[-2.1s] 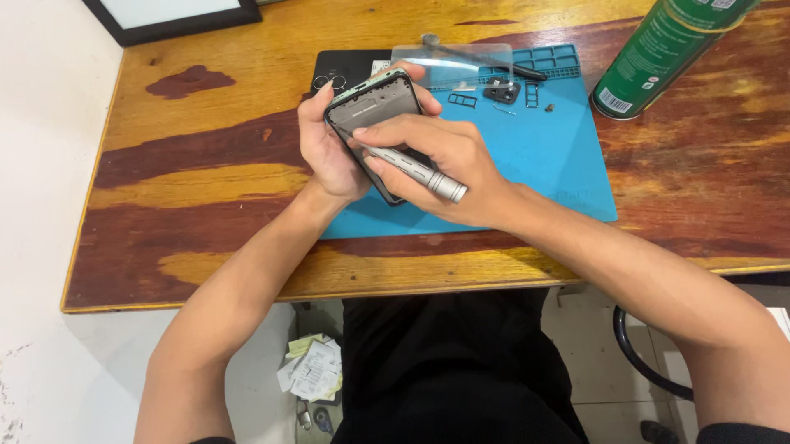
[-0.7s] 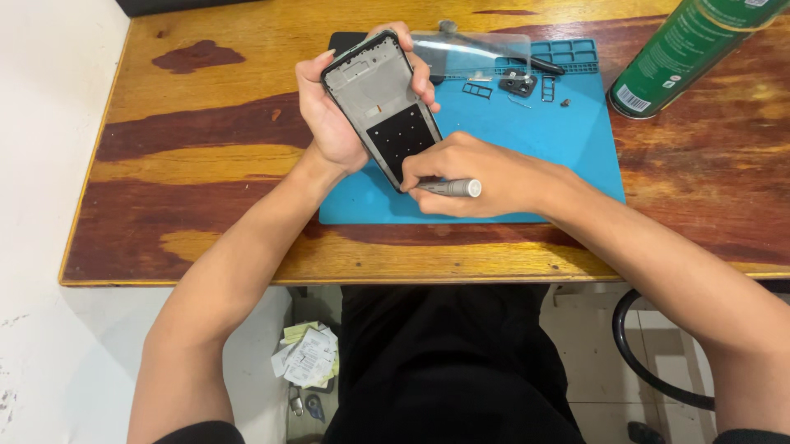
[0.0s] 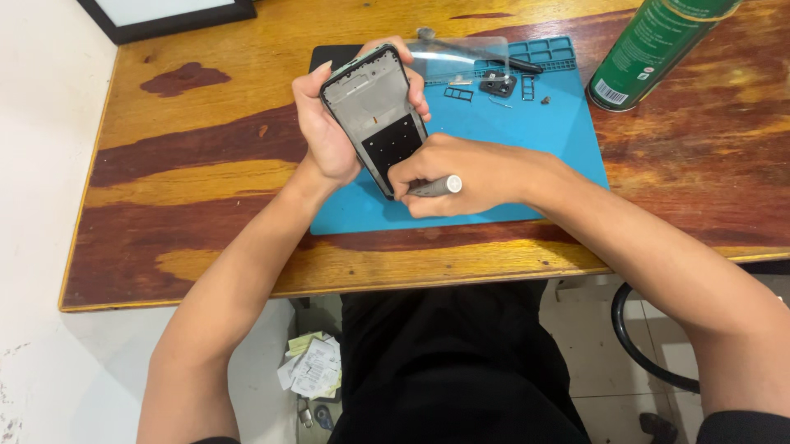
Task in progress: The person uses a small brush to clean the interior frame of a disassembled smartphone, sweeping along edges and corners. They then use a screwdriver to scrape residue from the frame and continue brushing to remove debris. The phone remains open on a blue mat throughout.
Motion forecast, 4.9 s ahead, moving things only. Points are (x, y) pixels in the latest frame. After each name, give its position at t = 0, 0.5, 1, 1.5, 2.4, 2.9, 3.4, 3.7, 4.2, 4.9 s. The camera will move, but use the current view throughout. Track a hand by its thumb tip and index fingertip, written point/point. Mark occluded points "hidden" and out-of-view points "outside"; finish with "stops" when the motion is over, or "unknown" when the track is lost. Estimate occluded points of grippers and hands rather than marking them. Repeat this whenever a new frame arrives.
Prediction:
silver precision screwdriver: (428, 189) (434, 181) (439, 168) (417, 156) (416, 153) (417, 155) (416, 155) (411, 162) (425, 172) (425, 182)
left hand: (320, 61)/(403, 69) (322, 62)/(406, 71) (311, 67)/(400, 65) (320, 81)/(417, 80) (322, 82)/(416, 78) (324, 81)/(418, 79) (321, 79)/(416, 76) (304, 77)/(398, 79) (297, 70)/(386, 70) (301, 68)/(393, 68)
right hand: (413, 205)/(412, 206) (420, 201)/(418, 201) (405, 188)/(395, 186) (379, 155)/(368, 129) (379, 151)/(366, 126) (380, 152)/(368, 129) (377, 153)/(364, 129) (375, 160)/(366, 148) (393, 190)/(390, 188) (400, 201)/(402, 200)

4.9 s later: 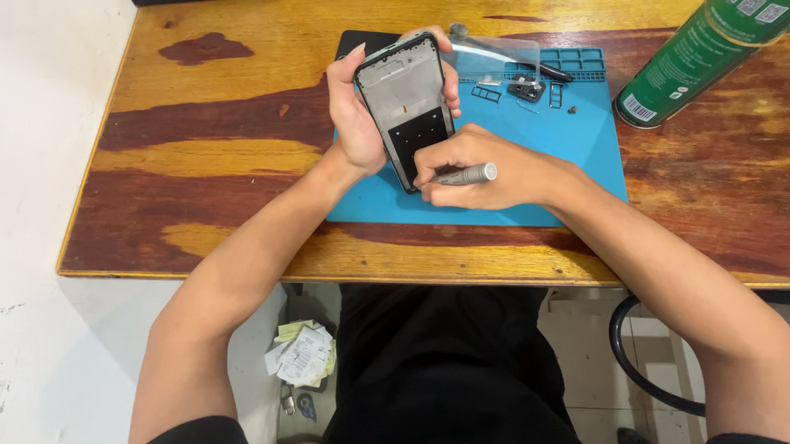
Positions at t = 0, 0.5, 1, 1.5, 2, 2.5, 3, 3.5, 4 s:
silver precision screwdriver: (457, 178) (456, 180) (464, 171) (468, 169) (513, 94) (469, 119) (468, 121) (463, 114) (485, 101)
left hand: (353, 45)/(442, 59) (359, 42)/(447, 55) (373, 45)/(458, 62) (370, 46)/(457, 61) (360, 38)/(440, 43) (367, 46)/(449, 47) (366, 43)/(452, 41) (365, 30)/(452, 38) (370, 29)/(451, 42)
right hand: (429, 193)/(430, 193) (431, 197)/(428, 195) (442, 194)/(447, 192) (444, 193)/(453, 192) (476, 70)/(487, 52) (444, 99)/(442, 80) (441, 96)/(441, 79) (439, 87)/(441, 76) (455, 75)/(472, 77)

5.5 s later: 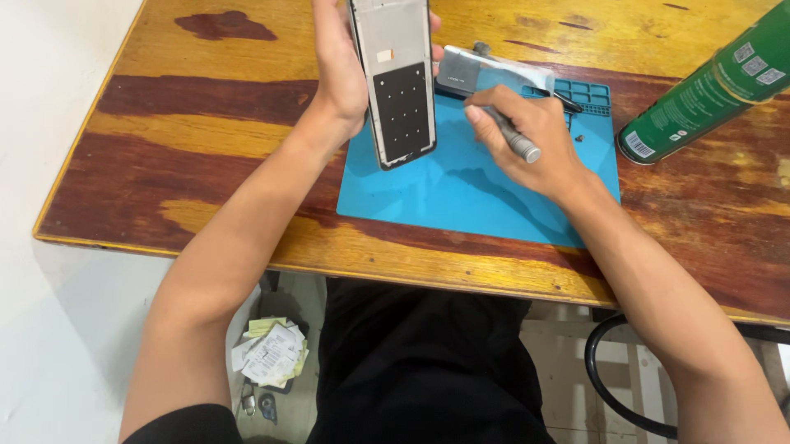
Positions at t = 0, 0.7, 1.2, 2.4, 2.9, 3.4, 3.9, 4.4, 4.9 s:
disassembled smartphone frame: (395, 68) (412, 136) (433, 75) (421, 89) (432, 95) stops
silver precision screwdriver: (506, 130) (502, 126) (530, 109) (502, 130) (498, 145) (493, 150) stops
left hand: outside/(421, 14) (425, 1)/(470, 97) (400, 2)/(407, 15) (368, 1)/(466, 54) (390, 8)/(480, 61) (394, 15)/(484, 65) stops
right hand: (470, 114)/(473, 109) (466, 105)/(479, 103) (498, 87)/(498, 114) (480, 107)/(480, 134) (486, 135)/(483, 150) (476, 142)/(475, 155) stops

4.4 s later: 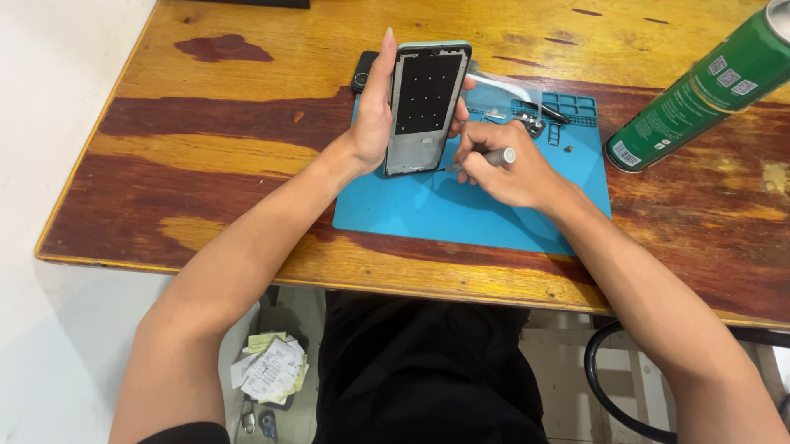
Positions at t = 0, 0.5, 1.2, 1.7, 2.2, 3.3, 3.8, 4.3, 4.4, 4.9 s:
silver precision screwdriver: (480, 162) (480, 162) (477, 163) (476, 164) (446, 175) (476, 157) (480, 145) (469, 155) (475, 152) (474, 172)
left hand: (383, 38)/(471, 81) (383, 39)/(470, 81) (384, 38)/(471, 77) (384, 37)/(471, 77) (375, 33)/(465, 79) (377, 25)/(462, 79) stops
right hand: (465, 155)/(467, 168) (465, 157)/(467, 164) (459, 158)/(463, 167) (455, 158)/(463, 165) (423, 171)/(425, 177) (458, 153)/(466, 164) (462, 137)/(465, 154) (443, 157)/(443, 167) (447, 157)/(450, 163) (471, 185)/(451, 175)

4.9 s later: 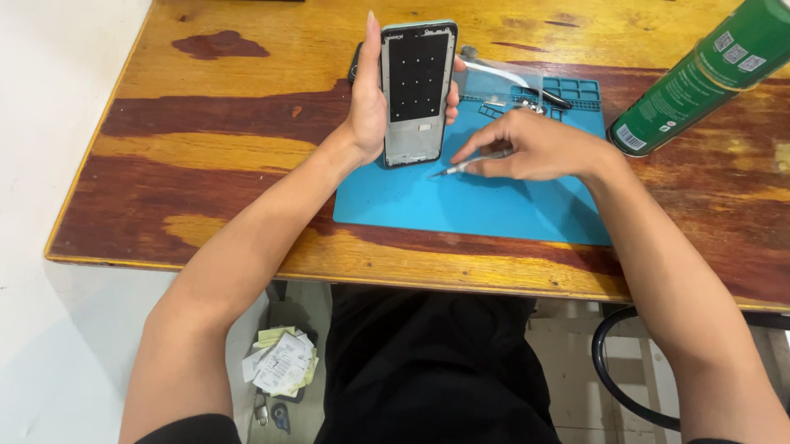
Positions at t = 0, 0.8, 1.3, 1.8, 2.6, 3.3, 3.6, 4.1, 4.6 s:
silver precision screwdriver: (475, 160) (436, 170) (431, 170) hidden hidden hidden hidden (457, 160) (482, 141)
left hand: (363, 15)/(461, 66) (361, 21)/(460, 63) (354, 20)/(453, 61) (348, 19)/(443, 58) (354, 19)/(447, 61) (363, 18)/(454, 67) (378, 19)/(461, 72) (373, 35)/(442, 65) (378, 51)/(419, 63)
right hand: (473, 173)/(452, 164) (441, 177)/(412, 163) (436, 178)/(405, 165) (429, 167)/(398, 146) (435, 172)/(400, 163) (433, 175)/(413, 164) (456, 166)/(436, 158) (465, 166)/(450, 161) (477, 155)/(467, 130)

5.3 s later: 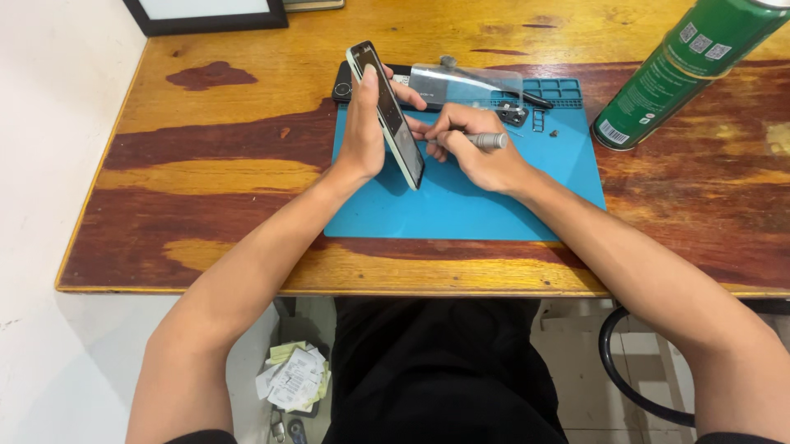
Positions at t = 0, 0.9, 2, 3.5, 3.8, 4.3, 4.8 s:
disassembled smartphone frame: (388, 116) (386, 118) (381, 118) (400, 126) (398, 127) (400, 131) (409, 133)
silver precision screwdriver: (465, 141) (461, 146) (463, 150) (467, 148) (465, 152) (459, 167) (467, 161)
left hand: (360, 72)/(388, 77) (357, 71)/(387, 76) (344, 69)/(384, 82) (390, 113)/(406, 82) (392, 115)/(406, 83) (394, 122)/(407, 86) (408, 138)/(421, 89)
right hand: (445, 132)/(435, 142) (441, 136)/(434, 146) (445, 146)/(442, 158) (449, 145)/(446, 161) (446, 149)/(443, 163) (437, 165)/(444, 173) (441, 164)/(439, 178)

